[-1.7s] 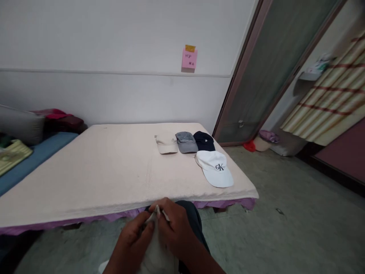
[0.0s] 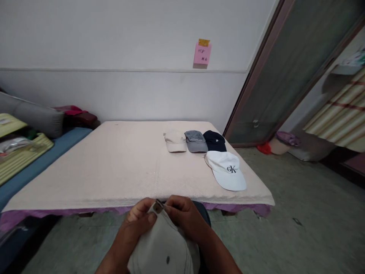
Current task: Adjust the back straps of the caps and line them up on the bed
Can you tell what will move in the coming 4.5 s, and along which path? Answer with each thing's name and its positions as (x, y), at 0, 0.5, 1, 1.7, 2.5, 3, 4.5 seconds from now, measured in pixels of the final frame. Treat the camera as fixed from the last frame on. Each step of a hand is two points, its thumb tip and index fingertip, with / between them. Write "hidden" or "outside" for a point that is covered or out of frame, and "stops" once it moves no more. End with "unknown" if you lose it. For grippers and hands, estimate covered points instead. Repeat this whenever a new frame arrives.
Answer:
pale blue cap with small dark logo: (163, 245) (153, 224) (132, 204) (114, 171) (119, 172) stops
white CK cap: (226, 169) (226, 169) (226, 169) (226, 169) (226, 169) (221, 168) (193, 210)
left hand: (157, 212)/(157, 209) (132, 196)/(136, 195) (113, 195)/(117, 192) (109, 166)/(111, 167) unknown
right hand: (165, 206)/(170, 215) (180, 208)/(174, 200) (165, 181)/(159, 181) (162, 182)/(161, 185) unknown

